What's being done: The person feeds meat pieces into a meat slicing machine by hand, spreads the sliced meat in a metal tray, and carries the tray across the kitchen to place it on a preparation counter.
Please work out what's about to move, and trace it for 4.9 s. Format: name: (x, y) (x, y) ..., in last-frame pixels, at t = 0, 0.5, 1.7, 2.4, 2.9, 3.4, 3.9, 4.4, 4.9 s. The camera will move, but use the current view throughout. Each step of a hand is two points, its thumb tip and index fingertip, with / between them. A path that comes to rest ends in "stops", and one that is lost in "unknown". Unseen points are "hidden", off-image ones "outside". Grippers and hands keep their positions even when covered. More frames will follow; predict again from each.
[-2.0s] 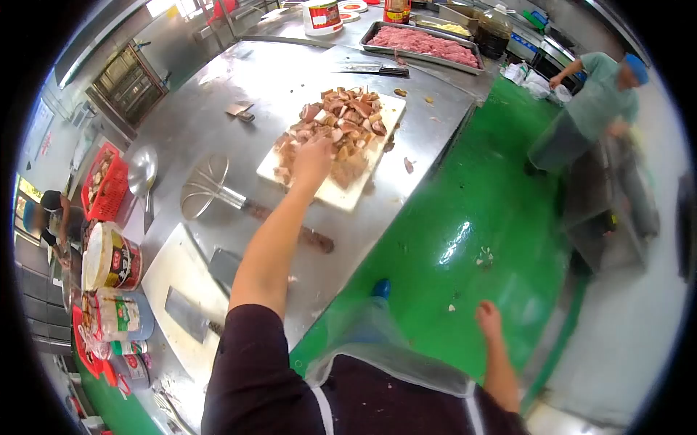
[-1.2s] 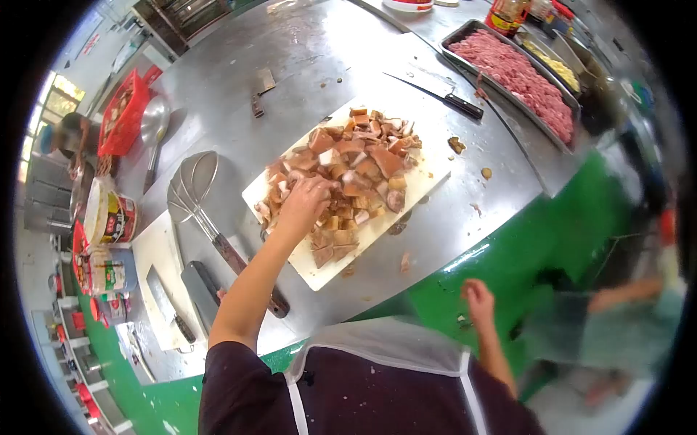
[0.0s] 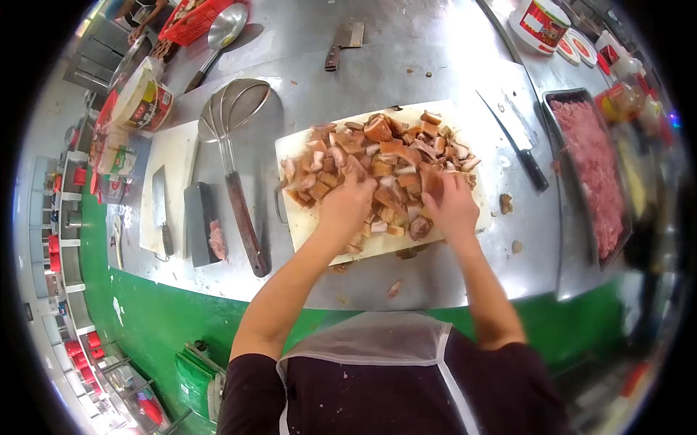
small yellowish pork chunk: (355, 172) (281, 242) (164, 329) (120, 333) (124, 341) (97, 309) (99, 317) (80, 303) (85, 315)
orange-brown pork chunk: (431, 182) (452, 146) (297, 143) (95, 241) (87, 273) (80, 246) (74, 274) (69, 259) (68, 286)
flat ragged pork pieces: hidden (443, 171) (326, 170) (111, 259) (96, 279) (87, 252) (77, 275) (73, 262) (70, 286)
left hand: (364, 199)/(372, 184) (264, 232)/(275, 227) (159, 332)/(159, 319) (116, 336)/(118, 329) (122, 343)/(124, 339) (95, 311)/(98, 308) (99, 319)/(99, 317) (80, 306)/(80, 303) (85, 317)/(85, 315)
right hand: (430, 195)/(441, 177) (445, 156)/(443, 137) (310, 148)/(322, 136) (95, 238)/(99, 229) (87, 269)/(90, 273) (80, 242)/(81, 241) (72, 271)/(75, 273) (68, 257)/(70, 258) (67, 284)/(68, 285)

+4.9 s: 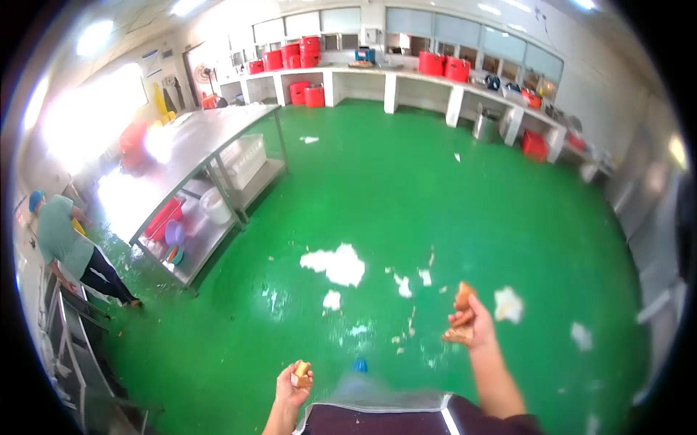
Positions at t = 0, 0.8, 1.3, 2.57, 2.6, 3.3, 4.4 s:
small yellowish pork chunk: (301, 371) (348, 170) (353, 132) (373, 84) (372, 83) (355, 71) hidden
orange-brown pork chunk: (464, 295) (417, 127) (409, 99) (379, 66) (380, 66) (380, 60) (377, 57)
flat ragged pork pieces: (458, 335) (417, 139) (408, 106) (380, 68) (381, 68) (379, 62) (375, 59)
left hand: (291, 365)/(299, 362) (348, 133)/(352, 135) (352, 104)/(355, 105) (369, 67)/(372, 69) (369, 66)/(372, 68) (357, 58)/(358, 59) (358, 43)/(358, 42)
right hand: (473, 295)/(463, 298) (420, 125)/(418, 128) (411, 97)/(411, 100) (380, 67)/(380, 66) (380, 66)/(381, 66) (379, 60)/(380, 60) (377, 57)/(377, 58)

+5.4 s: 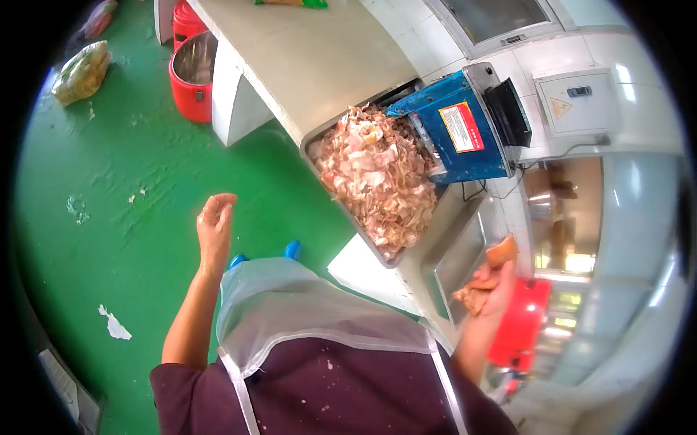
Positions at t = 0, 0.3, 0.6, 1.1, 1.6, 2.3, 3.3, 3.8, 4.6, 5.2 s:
orange-brown pork chunk: (502, 252) (531, 242) (531, 246) (573, 219) (574, 171) (566, 163) (567, 137) stops
flat ragged pork pieces: (474, 296) (501, 283) (499, 287) (528, 254) (533, 205) (527, 197) (540, 160) (545, 141) (501, 118) (501, 118)
left hand: (228, 205)/(232, 201) (262, 201)/(265, 198) (250, 202)/(254, 200) (304, 179)/(307, 176) (334, 171)/(332, 166) (340, 178)/(337, 174) (339, 192)/(337, 187) (341, 190)/(337, 184) stops
right hand: (510, 262)/(501, 247) (535, 253)/(529, 244) (534, 258)/(529, 248) (570, 227)/(570, 220) (565, 182)/(568, 174) (561, 176)/(559, 168) (550, 144)/(554, 129) (589, 138)/(588, 131) (574, 139)/(574, 136) (579, 156)/(578, 150)

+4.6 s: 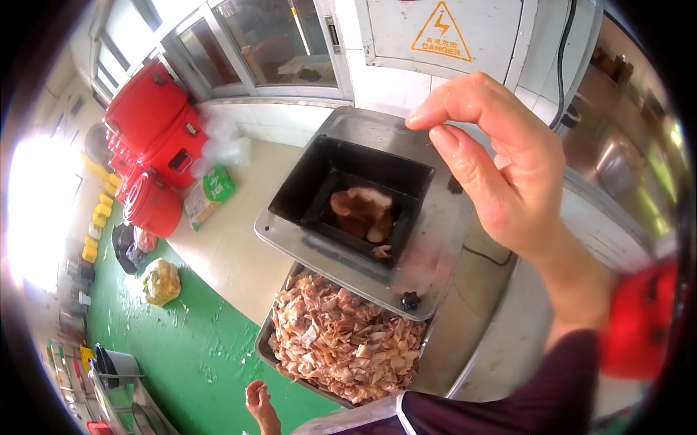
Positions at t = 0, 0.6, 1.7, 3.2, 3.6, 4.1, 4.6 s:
left hand: (262, 389)/(262, 384) (266, 384)/(265, 380) (252, 411)/(253, 407) (348, 106)/(370, 128) (367, 109)/(388, 123) (364, 102)/(386, 125) (369, 104)/(386, 125)
right hand: (446, 130)/(428, 126) (524, 158)/(500, 144) (267, 414)/(268, 410) (236, 349)/(236, 345) (238, 331)/(240, 326) (256, 250)/(259, 235) (254, 244)/(261, 231)

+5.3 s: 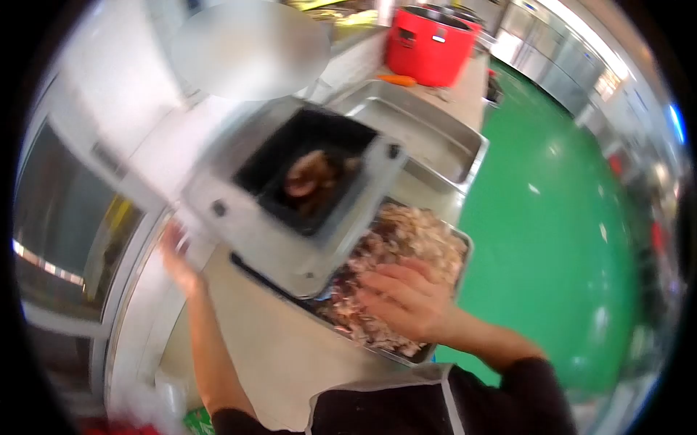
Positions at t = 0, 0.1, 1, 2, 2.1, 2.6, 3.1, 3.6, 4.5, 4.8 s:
flat ragged pork pieces: (308, 174) (308, 174) (308, 174) (308, 174) (308, 174) (308, 174) (308, 174) (308, 174) (303, 166) (312, 150)
black power plug with cord: hidden hidden outside outside outside outside outside outside (307, 122) (307, 122)
empty stainless steel tray: (414, 130) (414, 130) (414, 130) (417, 122) (415, 117) (400, 115) stops
left hand: (163, 240)/(170, 224) (166, 285)/(171, 261) (526, 288)/(509, 271) (449, 162)/(431, 160) (447, 153)/(431, 153) (439, 230)/(431, 226) (465, 322)/(457, 324) (447, 302)/(436, 301) (307, 181)/(280, 190) (295, 167)/(279, 170)
right hand: (383, 309)/(369, 293) (412, 317)/(402, 302) (565, 251)/(566, 246) (479, 133)/(473, 127) (473, 122)/(468, 117) outside outside outside (317, 114)/(300, 107) (323, 92)/(310, 90)

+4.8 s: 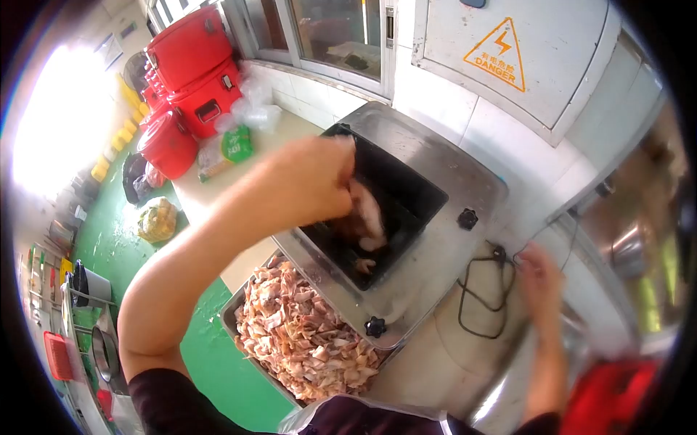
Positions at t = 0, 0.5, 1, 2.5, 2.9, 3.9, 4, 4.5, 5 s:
small yellowish pork chunk: hidden hidden (369, 210) (357, 197) (513, 324) (530, 297) (528, 296) (524, 316) (515, 331)
orange-brown pork chunk: hidden hidden (349, 226) (349, 226) (349, 228) (348, 233) (348, 235) (356, 241) (345, 214)
flat ragged pork pieces: (364, 215) (474, 250) (524, 293) (515, 326) (521, 391) (527, 354) (525, 353) (523, 369) (515, 376)
left hand: (337, 192)/(332, 174) (400, 162)/(400, 150) (336, 211)/(335, 206) (344, 177)/(312, 185) (559, 289)/(517, 276) (352, 234)/(338, 215) (355, 240)/(338, 219) (367, 246)/(341, 226) (336, 181)/(336, 173)
right hand: (530, 263)/(530, 242) (507, 210)/(509, 189) (553, 263)/(549, 263) (529, 293)/(512, 301) (572, 325)/(494, 283) (553, 302)/(529, 292) (550, 300)/(527, 290) (545, 312)/(514, 313) (523, 330)/(516, 326)

